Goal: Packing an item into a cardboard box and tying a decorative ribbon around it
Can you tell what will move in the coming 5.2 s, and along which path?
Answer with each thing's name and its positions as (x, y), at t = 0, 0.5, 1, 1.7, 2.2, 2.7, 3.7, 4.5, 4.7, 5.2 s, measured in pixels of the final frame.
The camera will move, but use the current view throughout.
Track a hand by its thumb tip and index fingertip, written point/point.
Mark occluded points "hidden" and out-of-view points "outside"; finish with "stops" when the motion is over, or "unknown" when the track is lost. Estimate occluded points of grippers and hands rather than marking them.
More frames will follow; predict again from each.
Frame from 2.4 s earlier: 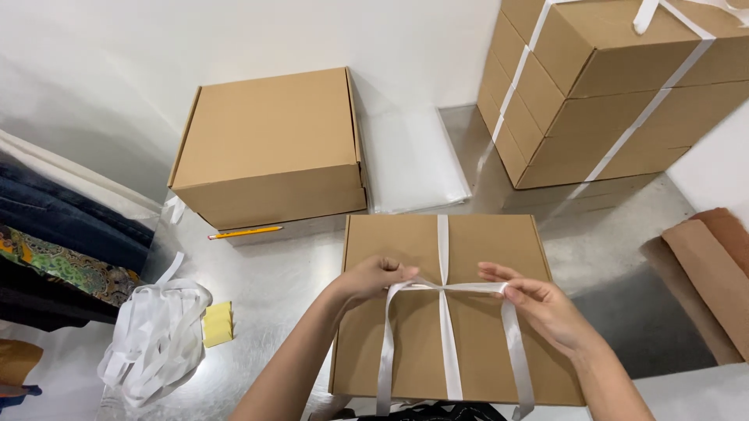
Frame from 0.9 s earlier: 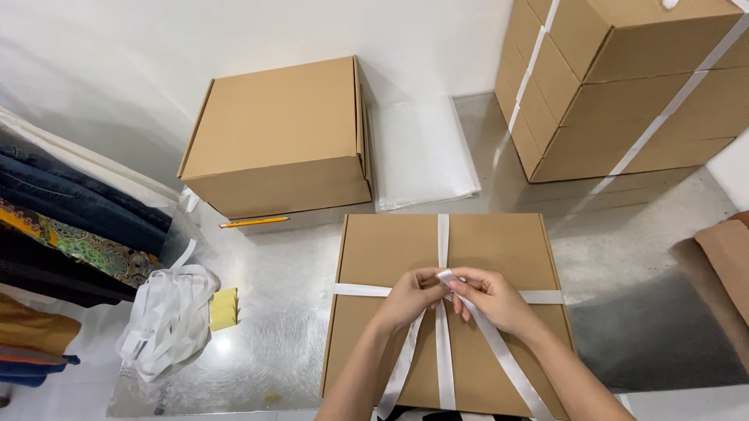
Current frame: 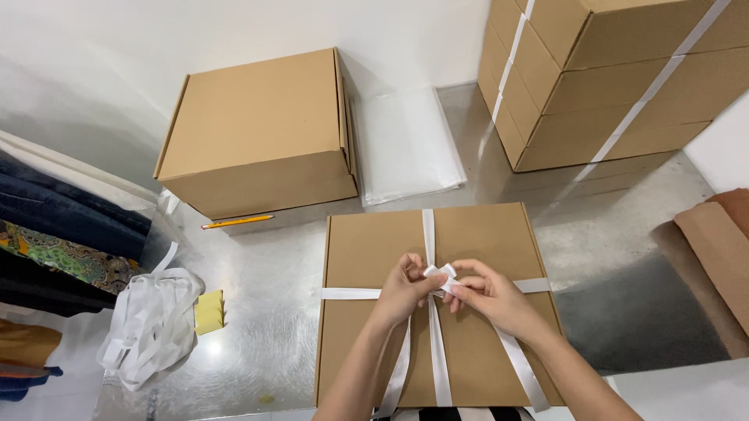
white ribbon tied around a box: (438, 283) (437, 288) (445, 293) (439, 289) (434, 291) (430, 292) (425, 294) (431, 286) stops
left hand: (443, 278)/(426, 267) (438, 278)/(423, 273) (441, 294)/(439, 290) (420, 291)/(442, 282) (435, 289)/(434, 277) (419, 281)/(422, 271) (409, 314)/(404, 316) (415, 309)/(405, 318) (425, 322)/(409, 314) (416, 305)/(411, 309)
right hand: (453, 289)/(450, 269) (452, 295)/(440, 282) (470, 267)/(454, 274) (454, 280)/(451, 291) (444, 286)/(442, 290) (442, 284)/(439, 290) (470, 327)/(473, 335) (541, 317)/(524, 304) (491, 278)/(498, 284) (476, 291)/(484, 281)

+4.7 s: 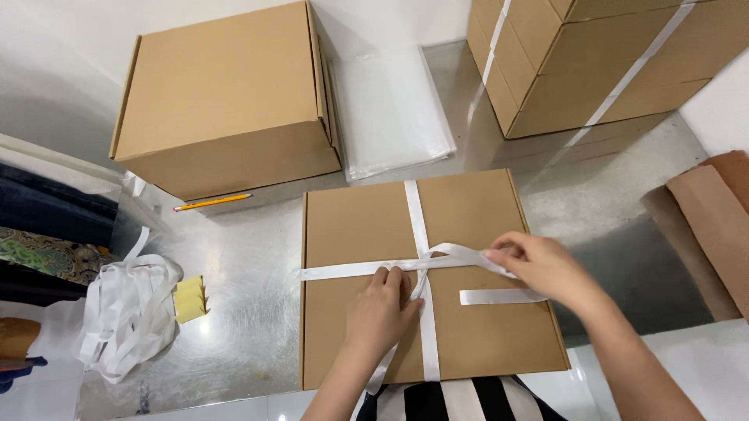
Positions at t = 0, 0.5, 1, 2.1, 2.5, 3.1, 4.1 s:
left hand: (418, 302)/(401, 295) (408, 285)/(403, 289) (398, 301)/(411, 314) (414, 222)/(423, 233) (423, 260)/(428, 266) (432, 282)/(446, 270) (434, 269)/(435, 263)
right hand: (486, 255)/(492, 260) (470, 268)/(478, 257) (492, 285)/(498, 308) (460, 229)/(445, 237) (444, 260)/(436, 268) (438, 275)/(419, 274) (443, 276)/(438, 254)

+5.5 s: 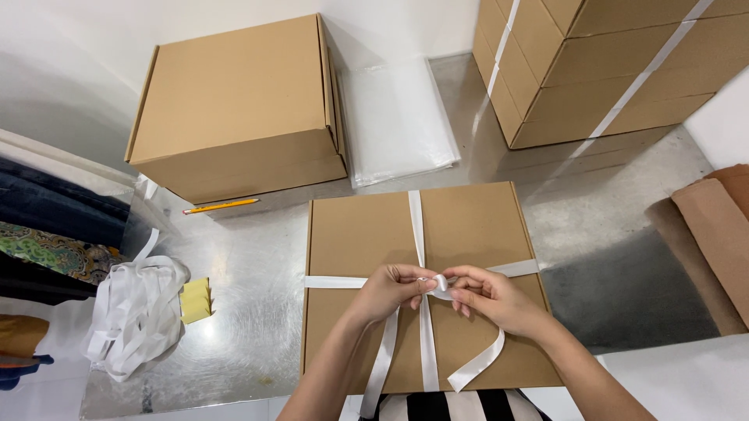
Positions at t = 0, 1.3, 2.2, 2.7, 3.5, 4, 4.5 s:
white ribbon tied around a box: (435, 285) (414, 279) (402, 273) (405, 272) (410, 274) (412, 273) (420, 286)
left hand: (436, 286)/(441, 276) (396, 254)/(400, 242) (322, 308)/(319, 312) (387, 324)/(387, 329) (399, 327)/(388, 338) (395, 225)/(406, 239) (427, 266)/(428, 271)
right hand: (453, 293)/(440, 275) (456, 261)/(447, 264) (462, 285)/(466, 282) (457, 288)/(454, 292) (474, 295)/(464, 308) (455, 236)/(446, 257) (443, 264)/(433, 274)

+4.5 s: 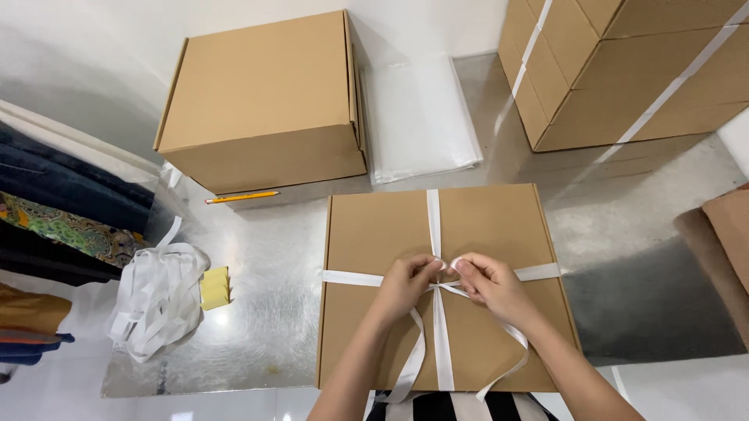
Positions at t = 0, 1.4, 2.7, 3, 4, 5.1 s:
white ribbon tied around a box: (437, 283) (442, 276) (449, 275) (450, 277) (447, 273) (442, 273)
left hand: (444, 263)/(445, 268) (455, 274)/(463, 276) (456, 270)/(460, 272) (453, 274)/(461, 267) (450, 266)/(441, 269) (388, 272)/(387, 272)
right hand: (461, 262)/(451, 272) (457, 281)/(438, 274) (456, 282)/(461, 267) (460, 282)/(461, 268) (459, 263)/(455, 276) (510, 254)/(500, 256)

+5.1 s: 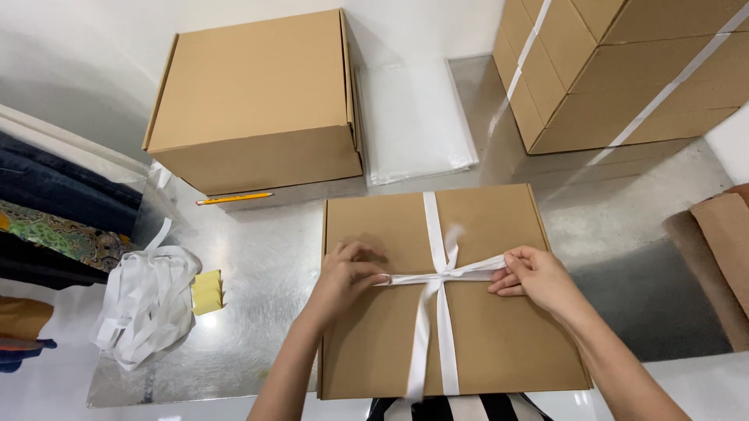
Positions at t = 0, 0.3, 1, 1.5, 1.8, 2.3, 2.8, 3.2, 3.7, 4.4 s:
yellow pencil: (235, 199) (235, 199) (235, 199) (235, 199) (235, 199) (235, 199) (235, 199) (235, 199) (229, 210) (245, 266)
left hand: (386, 278)/(386, 278) (383, 300)/(380, 301) (462, 246)/(467, 237) (426, 306)/(430, 295) (425, 288)/(424, 287) (436, 301)/(403, 326) (305, 309)/(309, 309) (192, 327)/(194, 319) (209, 315)/(202, 310) (213, 317)/(207, 317)
right hand: (508, 259)/(497, 260) (508, 254)/(499, 257) (519, 226)/(508, 219) (469, 286)/(459, 283) (499, 347)/(507, 343) (519, 293)/(503, 292) (359, 253)/(352, 249) (273, 221)/(269, 203) (247, 221)/(250, 211) (235, 289)/(244, 293)

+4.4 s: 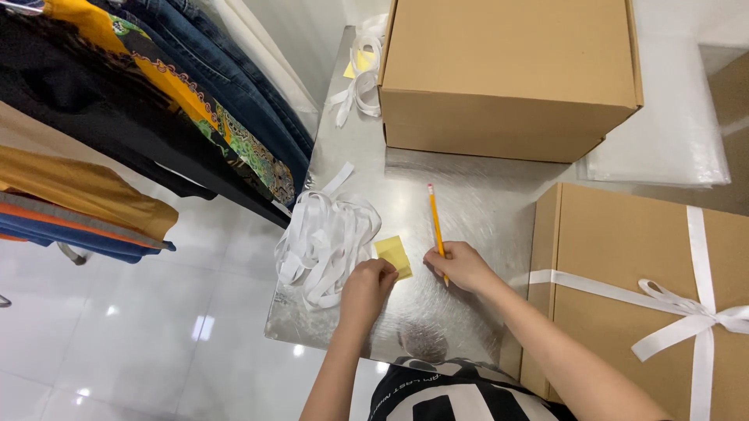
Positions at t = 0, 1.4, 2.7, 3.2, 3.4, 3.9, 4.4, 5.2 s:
yellow pencil: (438, 234) (397, 239) (379, 241) (395, 223) (421, 226) (556, 227) outside outside
single yellow sticky note: hidden hidden (394, 269) (393, 271) (402, 265) (511, 271) (678, 293) (746, 297)
left hand: (397, 277)/(391, 276) (394, 284)/(396, 283) (393, 288)/(396, 284) (387, 286)/(382, 274) (396, 276)/(392, 268) (510, 283)/(512, 276) (678, 305)/(669, 297) outside/(711, 279)
right hand: (429, 257)/(428, 261) (402, 263)/(405, 265) (398, 265)/(406, 267) (393, 250)/(396, 260) (410, 257)/(412, 264) (529, 257)/(515, 258) (713, 300)/(684, 292) outside

